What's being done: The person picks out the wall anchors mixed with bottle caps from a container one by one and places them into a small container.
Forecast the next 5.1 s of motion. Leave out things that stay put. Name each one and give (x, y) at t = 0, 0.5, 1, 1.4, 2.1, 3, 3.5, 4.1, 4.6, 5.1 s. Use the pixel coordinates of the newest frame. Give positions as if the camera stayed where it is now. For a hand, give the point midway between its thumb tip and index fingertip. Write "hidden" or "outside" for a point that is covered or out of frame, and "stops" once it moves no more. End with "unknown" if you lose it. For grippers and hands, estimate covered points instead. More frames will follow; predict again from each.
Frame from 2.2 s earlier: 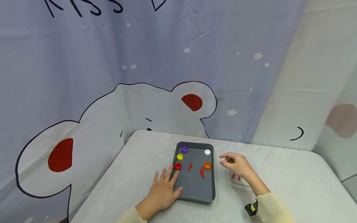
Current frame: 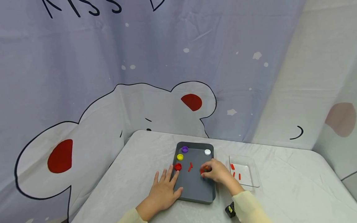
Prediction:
red wall anchor: (201, 172) (201, 172) (201, 171) (201, 171) (201, 169) (213, 161) (218, 162) (232, 163) (239, 160) (236, 166)
right hand: (199, 172) (198, 172) (198, 172) (198, 171) (200, 167) (210, 162) (216, 162) (229, 163) (236, 161) (237, 157)

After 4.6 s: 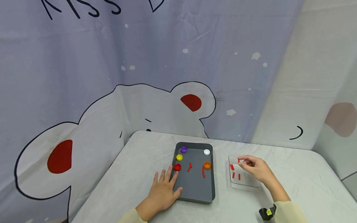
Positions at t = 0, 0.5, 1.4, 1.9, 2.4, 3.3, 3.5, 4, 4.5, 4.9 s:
right hand: (236, 161) (236, 157) (215, 164) (207, 167) (201, 169) (201, 174) stops

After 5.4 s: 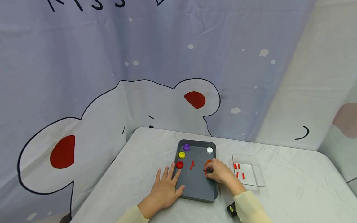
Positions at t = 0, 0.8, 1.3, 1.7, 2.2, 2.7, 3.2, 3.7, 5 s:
red wall anchor: (206, 172) (208, 168) (216, 160) (223, 160) (235, 159) (245, 158) (248, 156) (241, 167) (241, 167)
right hand: (204, 173) (206, 170) (214, 161) (220, 160) (232, 160) (241, 158) (244, 156) (244, 154) (209, 159)

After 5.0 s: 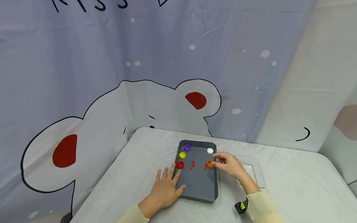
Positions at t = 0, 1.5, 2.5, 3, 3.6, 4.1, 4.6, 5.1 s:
red wall anchor: (206, 167) (206, 167) (206, 166) (206, 164) (205, 162) (208, 158) (212, 162) (222, 162)
right hand: (210, 160) (203, 166) (203, 167) (203, 167) (203, 163) (205, 160) (209, 163) (219, 163)

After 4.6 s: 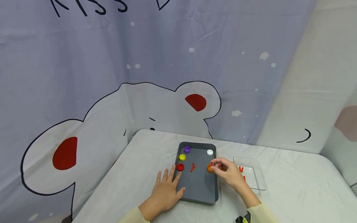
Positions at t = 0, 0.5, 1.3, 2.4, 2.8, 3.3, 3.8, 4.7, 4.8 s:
red wall anchor: (212, 164) (222, 164) (242, 162) (246, 170) stops
right hand: (209, 165) (219, 164) (239, 162) (245, 156) (228, 156) (214, 157) (202, 158) (193, 163) (193, 164)

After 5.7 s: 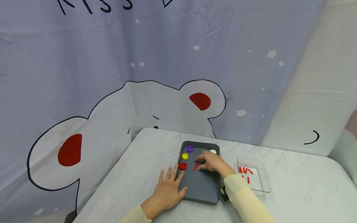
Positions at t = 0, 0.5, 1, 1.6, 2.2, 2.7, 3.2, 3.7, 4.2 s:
red wall anchor: (196, 165) (196, 165) (197, 164) (198, 159) (205, 160) (218, 159) (232, 159) (243, 162) (252, 165)
right hand: (195, 164) (195, 165) (195, 165) (196, 160) (204, 161) (216, 160) (228, 160) (240, 163) (249, 166)

